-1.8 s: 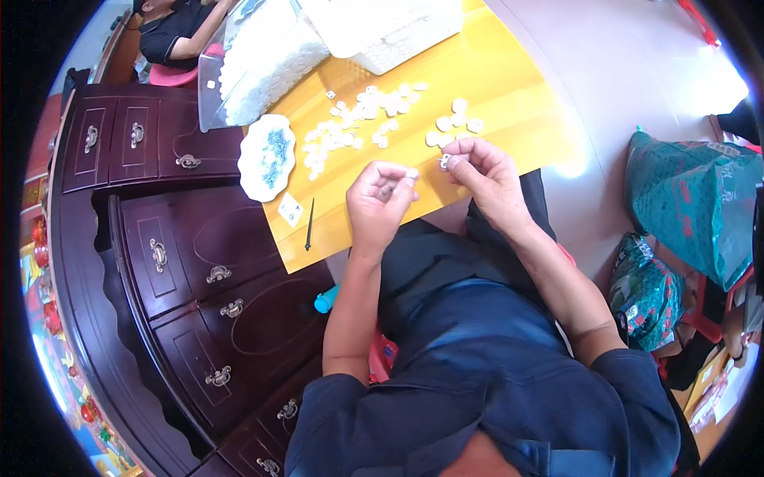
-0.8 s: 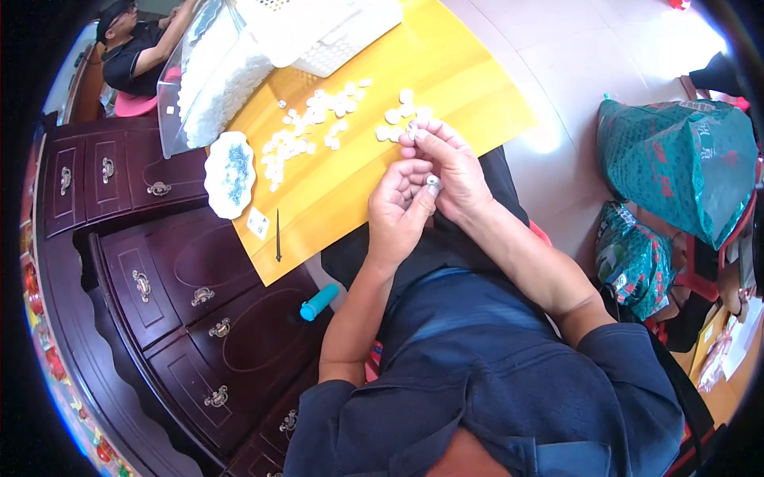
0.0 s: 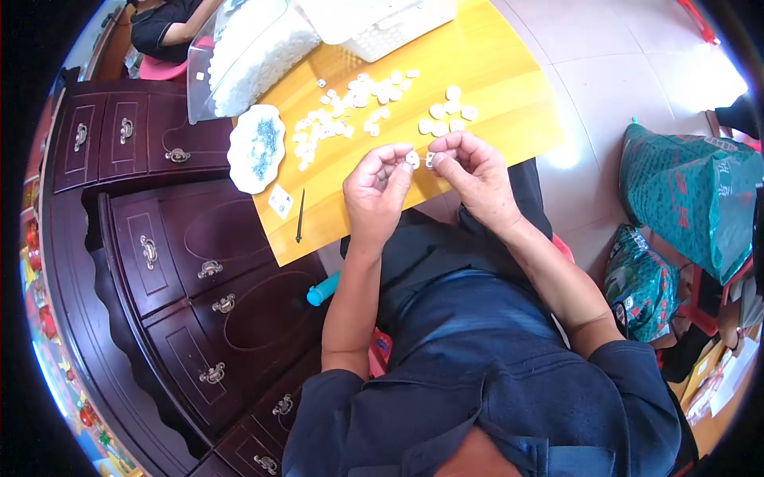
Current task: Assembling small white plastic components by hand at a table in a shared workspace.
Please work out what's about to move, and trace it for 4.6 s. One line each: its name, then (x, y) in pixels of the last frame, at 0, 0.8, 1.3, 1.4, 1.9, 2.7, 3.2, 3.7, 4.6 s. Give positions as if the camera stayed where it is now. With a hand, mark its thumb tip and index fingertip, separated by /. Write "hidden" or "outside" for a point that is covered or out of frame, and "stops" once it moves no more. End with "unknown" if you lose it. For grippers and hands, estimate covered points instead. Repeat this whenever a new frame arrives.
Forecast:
small white plastic cap: (412, 159) (418, 163) (426, 159) (427, 157) (429, 162) (429, 163) (420, 160) hidden hidden
left hand: (407, 165)/(408, 147) (411, 166)/(416, 155) (438, 175)/(427, 137) (444, 178)/(430, 137) (435, 169)/(430, 145) (432, 166)/(433, 148) (423, 164)/(420, 150) (430, 137)/(429, 122) (381, 151)/(380, 151)
right hand: (436, 159)/(431, 150) (431, 163)/(425, 154) (434, 156)/(428, 158) (437, 154)/(431, 157) (440, 150)/(431, 159) (438, 153)/(431, 163) (448, 144)/(438, 147) (463, 138)/(454, 134) (446, 151)/(438, 150)

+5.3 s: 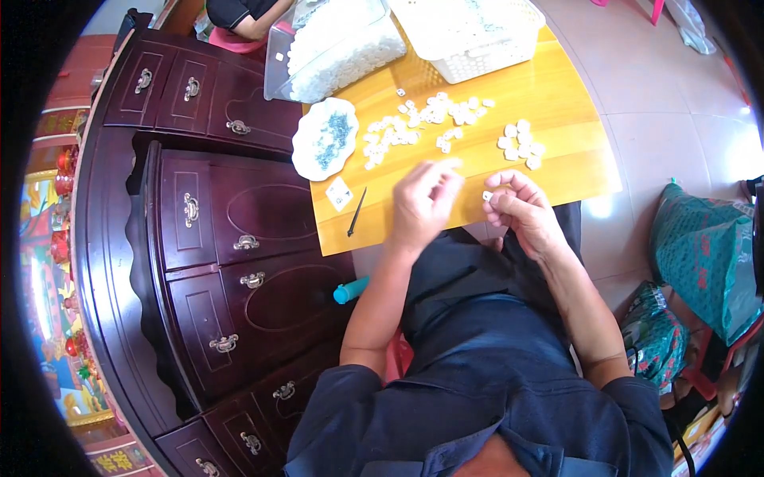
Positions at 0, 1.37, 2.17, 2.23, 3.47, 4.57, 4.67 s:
left hand: (455, 178)/(456, 167) (417, 172)/(413, 171) (469, 196)/(471, 190) (470, 196)/(472, 187) (472, 194)/(470, 176) (476, 194)/(478, 175) (476, 194)/(478, 174)

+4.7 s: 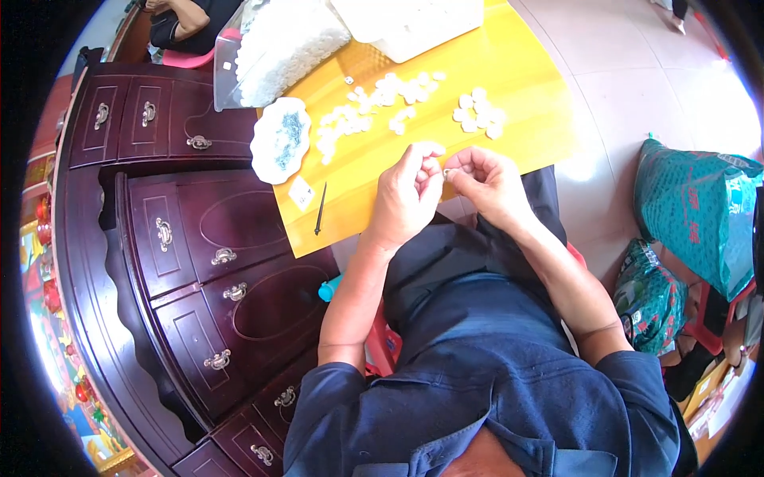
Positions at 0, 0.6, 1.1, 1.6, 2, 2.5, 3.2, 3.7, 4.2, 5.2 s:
small white plastic insert: (448, 173) (452, 164) (446, 168) (449, 169) (449, 164) (453, 164) (453, 172) (445, 172) (447, 167) (470, 194)
small white plastic cap: hidden hidden hidden (360, 142) (360, 142) (360, 142) (360, 142) (365, 164) (370, 185) hidden
left hand: (438, 173)/(436, 152) (375, 141)/(368, 122) (361, 142)/(341, 109) outside unknown
right hand: (450, 173)/(449, 170) (455, 163)/(453, 161) (448, 167)/(448, 165) (450, 167)/(449, 164) (449, 160)/(455, 169) (456, 162)/(456, 163) (454, 170)/(453, 167) (446, 169)/(446, 165) (448, 166)/(447, 161) (473, 191)/(472, 189)

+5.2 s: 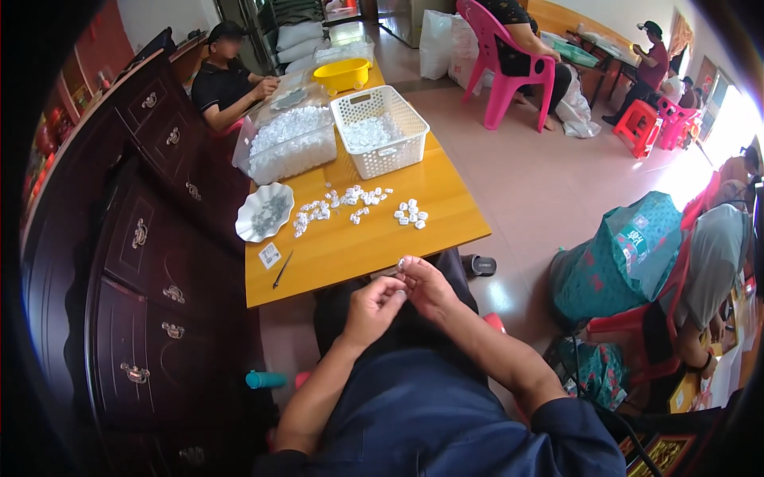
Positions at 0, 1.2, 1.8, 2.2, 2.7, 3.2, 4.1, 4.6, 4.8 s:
small white plastic insert: (402, 265) (390, 274) (385, 278) (383, 279) (383, 281) stops
left hand: (402, 294)/(401, 288) (374, 280)/(373, 269) (375, 280)/(374, 270) (376, 283)/(378, 273) (382, 288)/(382, 273) stops
right hand: (404, 262)/(404, 261) (393, 273)/(392, 270) (389, 275)/(387, 273) (388, 278)/(386, 275) (386, 279)/(384, 283) stops

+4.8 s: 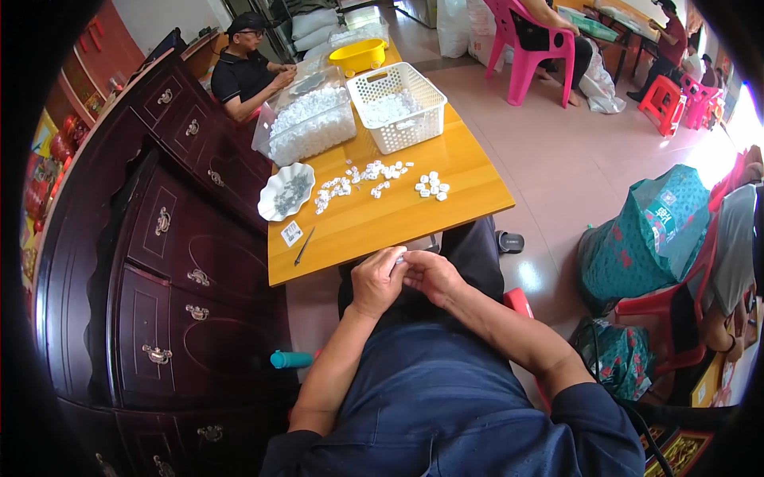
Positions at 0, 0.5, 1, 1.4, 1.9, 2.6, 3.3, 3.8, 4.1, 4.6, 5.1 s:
small white plastic insert: (400, 259) (400, 258) (403, 263) (410, 257) (416, 243) hidden hidden hidden hidden hidden hidden
small white plastic cap: (399, 259) (399, 258) (402, 263) (409, 257) (415, 242) hidden hidden hidden hidden hidden hidden
left hand: (404, 261)/(404, 249) (405, 262)/(403, 249) (404, 264)/(404, 253) (412, 262)/(412, 247) (417, 243)/(418, 233) (386, 197)/(384, 186) (428, 233)/(426, 233) (365, 196)/(364, 195) (360, 187)/(359, 186) (361, 188)/(358, 187) (399, 224)/(398, 221)
right hand: (408, 253)/(402, 256) (408, 254)/(402, 257) (412, 258)/(406, 263) (420, 255)/(413, 260) (432, 248)/(422, 250) (419, 266)/(411, 265) (438, 245)/(432, 244) (429, 252)/(426, 256) (425, 255)/(423, 258) (423, 254)/(420, 258) (431, 247)/(425, 245)

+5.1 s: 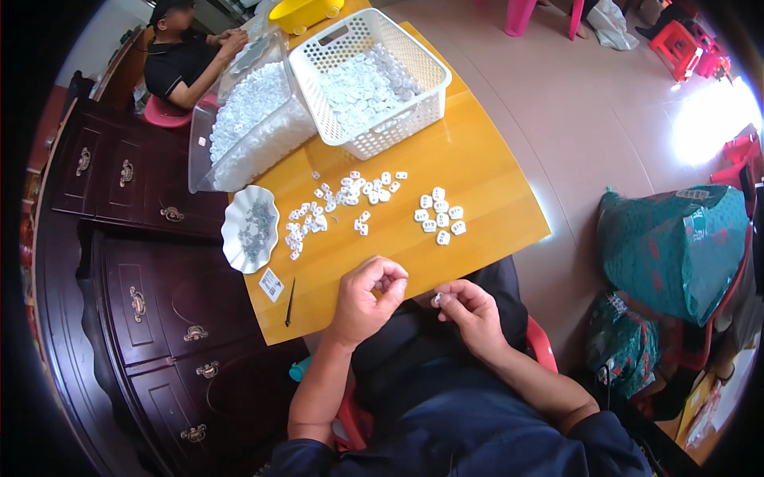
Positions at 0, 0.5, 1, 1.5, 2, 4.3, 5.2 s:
small white plastic insert: (437, 299) (435, 304) (435, 305) (433, 307) (433, 307) (437, 300) (448, 289)
small white plastic cap: hidden hidden hidden hidden hidden (374, 229) (431, 299)
left hand: (400, 279)/(399, 276) (424, 298)/(428, 288) (424, 301)/(428, 291) (422, 301)/(426, 292) (424, 303)/(428, 293) (376, 233)/(373, 224) (432, 306)/(431, 292)
right hand: (444, 297)/(436, 292) (440, 304)/(443, 293) (438, 305)/(445, 298) (435, 306)/(442, 300) (436, 308)/(444, 301) (442, 299)/(445, 290) (456, 289)/(460, 280)

